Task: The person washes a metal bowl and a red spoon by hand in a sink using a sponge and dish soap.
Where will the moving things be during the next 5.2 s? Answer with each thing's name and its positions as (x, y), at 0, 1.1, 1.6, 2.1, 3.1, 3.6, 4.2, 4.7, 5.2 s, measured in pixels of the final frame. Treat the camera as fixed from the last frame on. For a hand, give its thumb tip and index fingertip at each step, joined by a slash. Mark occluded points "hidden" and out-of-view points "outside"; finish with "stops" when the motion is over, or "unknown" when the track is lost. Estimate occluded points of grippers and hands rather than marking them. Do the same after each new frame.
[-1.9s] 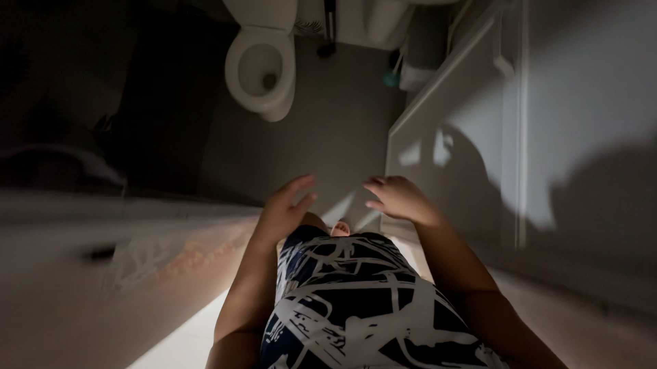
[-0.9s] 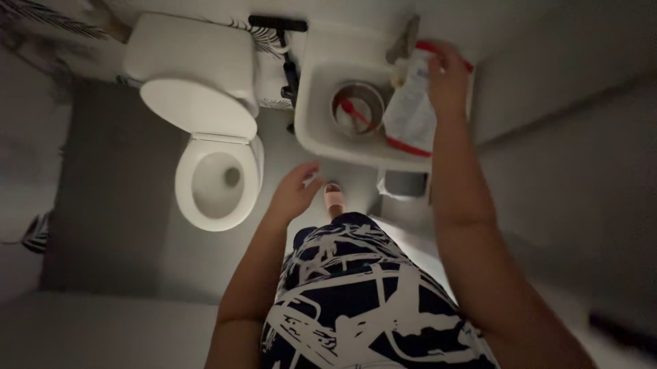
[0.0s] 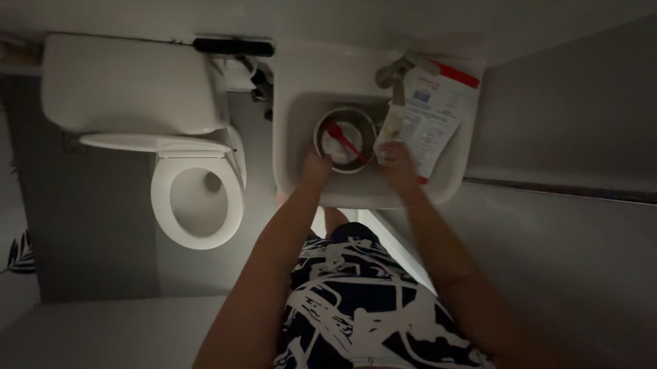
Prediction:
white and red dish soap pouch: (429, 121) (448, 127) hidden hidden (402, 56) (417, 33) (452, 30) (491, 10) (476, 17)
left hand: (326, 154)/(317, 138) (325, 158)/(307, 132) (167, 359)/outside unknown
right hand: (387, 149)/(386, 141) (421, 166)/(440, 159) (295, 327)/(288, 320) outside (420, 90)/(426, 85) (416, 66)/(428, 64) (476, 40)/(480, 28) (485, 38)/(497, 33) (470, 84)/(479, 86)

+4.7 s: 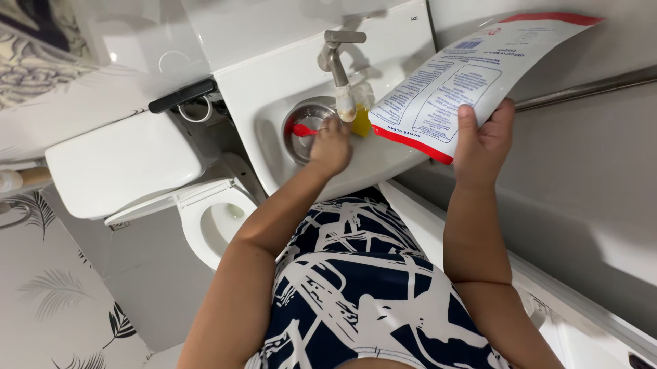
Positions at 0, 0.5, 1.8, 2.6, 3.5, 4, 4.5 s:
white and red dish soap pouch: (462, 87) (452, 81) (474, 95) (376, 158) (378, 103) (359, 148) (373, 181)
clear plastic sponge dish: (360, 100) (363, 89) (414, 53) stops
left hand: (348, 143)/(347, 126) (371, 116)/(382, 103) (417, 172)/(421, 117) (343, 191)/(342, 154) (332, 175)/(331, 162) (343, 185)/(343, 174) (355, 182)/(358, 173)
right hand: (466, 108)/(479, 95) (467, 144)/(478, 139) (460, 131)/(479, 111) (402, 167)/(378, 151) (395, 179)/(393, 148) (389, 192)/(383, 174) (400, 212)/(396, 203)

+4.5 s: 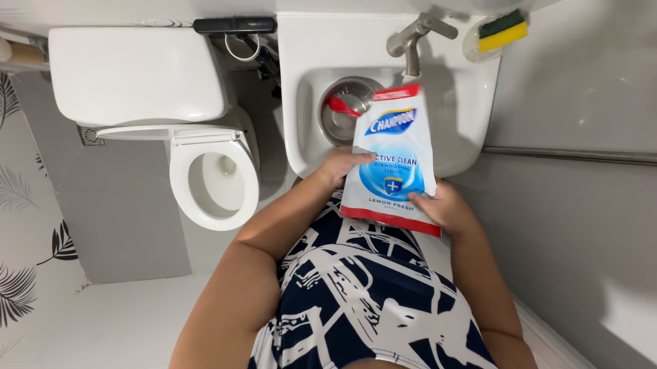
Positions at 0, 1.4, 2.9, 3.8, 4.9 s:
white and red dish soap pouch: (392, 161) (375, 172) (395, 169) (380, 198) (398, 218)
left hand: (373, 158)/(375, 152) (363, 111)/(364, 120) (376, 117)/(373, 127) (374, 148)/(362, 163) (396, 192)/(387, 199)
right hand: (409, 196)/(407, 187) (399, 203)/(394, 196) (437, 139)/(440, 133) (410, 206)/(406, 197) (403, 228)/(402, 223)

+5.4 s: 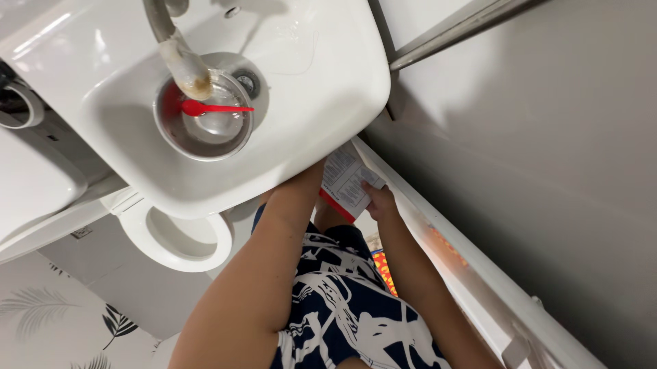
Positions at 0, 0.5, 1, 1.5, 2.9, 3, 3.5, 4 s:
red plastic spoon: (214, 109) (214, 109) (214, 109) (214, 109) (214, 109) (214, 109) (214, 109) (251, 70)
left hand: (312, 130)/(315, 141) (321, 97)/(326, 106) (350, 107)/(356, 115) (350, 134)/(357, 139) (322, 174)/(330, 193) (265, 142)/(276, 164) (189, 76)/(199, 86) (234, 14)/(241, 12)
right hand: (362, 179)/(365, 174) (359, 180)/(362, 177) (362, 165)/(366, 161) (358, 121)/(354, 116) (348, 188)/(350, 179) (343, 176)/(342, 170) outside outside

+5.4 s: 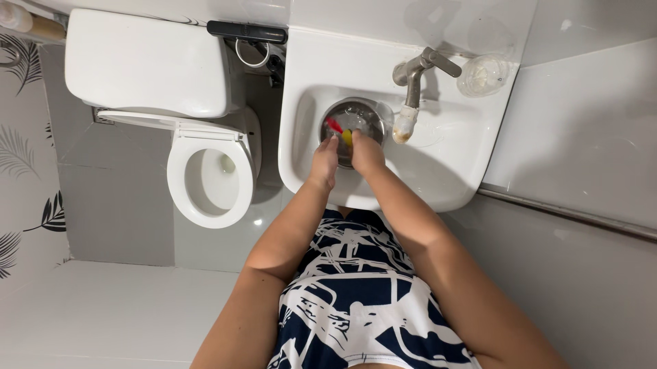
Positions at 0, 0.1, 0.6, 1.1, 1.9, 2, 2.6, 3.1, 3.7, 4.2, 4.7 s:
metal bowl: (352, 127) (352, 127) (352, 127) (352, 127) (358, 148) (353, 168) (367, 166) (340, 162) (330, 155) (336, 141) (329, 137)
red plastic spoon: (335, 128) (327, 135) (331, 144) (336, 156) (342, 83) (345, 72) (331, 77) stops
yellow and green sponge: (347, 138) (344, 149) (350, 122) (352, 141) (360, 175) (374, 180) (368, 182) (343, 152) (338, 146) (320, 181) (330, 183)
left hand: (334, 137)/(336, 137) (336, 134)/(342, 138) (362, 155)/(366, 146) (344, 139)/(341, 162) (341, 98)/(339, 88) (338, 98)/(339, 72) (362, 159)/(347, 144) (327, 189)/(325, 165) (315, 187)/(299, 145) (308, 152)/(320, 148) (303, 149)/(311, 141)
right hand: (354, 148)/(354, 141) (347, 156)/(351, 148) (347, 117)/(355, 124) (358, 113)/(350, 125) (366, 182)/(365, 179) (370, 184)/(373, 181) (363, 186)/(367, 181) (346, 168)/(344, 149) (340, 163)/(328, 153) (332, 187)/(320, 176) (348, 190)/(333, 177)

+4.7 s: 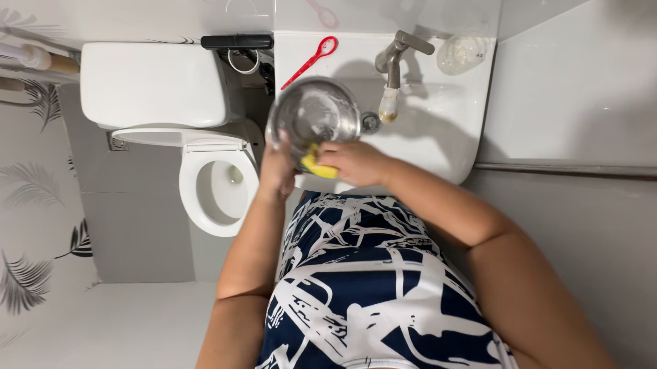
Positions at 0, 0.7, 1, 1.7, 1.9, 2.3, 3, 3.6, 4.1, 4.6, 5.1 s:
metal bowl: (314, 121) (350, 133) (336, 138) (331, 129) (313, 129) (331, 130) (340, 142) (340, 123) (329, 121) (334, 135) (329, 145)
yellow and green sponge: (319, 164) (348, 119) (328, 118) (308, 140) (327, 134) (333, 136) (342, 139) (324, 149) (322, 163) (352, 148) (350, 146)
left hand: (288, 131)/(295, 125) (329, 135)/(325, 118) (311, 139)/(310, 128) (316, 158)/(301, 124) (300, 161)/(283, 122) (312, 164)/(291, 121) (314, 161)/(309, 119) (316, 131)/(312, 116) (308, 136)/(304, 110) (307, 138)/(310, 115) (300, 141)/(302, 118)
right hand: (335, 167)/(320, 156) (343, 180)/(343, 157) (385, 104)/(396, 95) (322, 154)/(304, 123) (327, 159)/(314, 141) (317, 167)/(306, 149) (340, 155)/(326, 131) (329, 162)/(322, 152) (339, 166)/(328, 154) (358, 160)/(353, 157) (357, 160)/(348, 157)

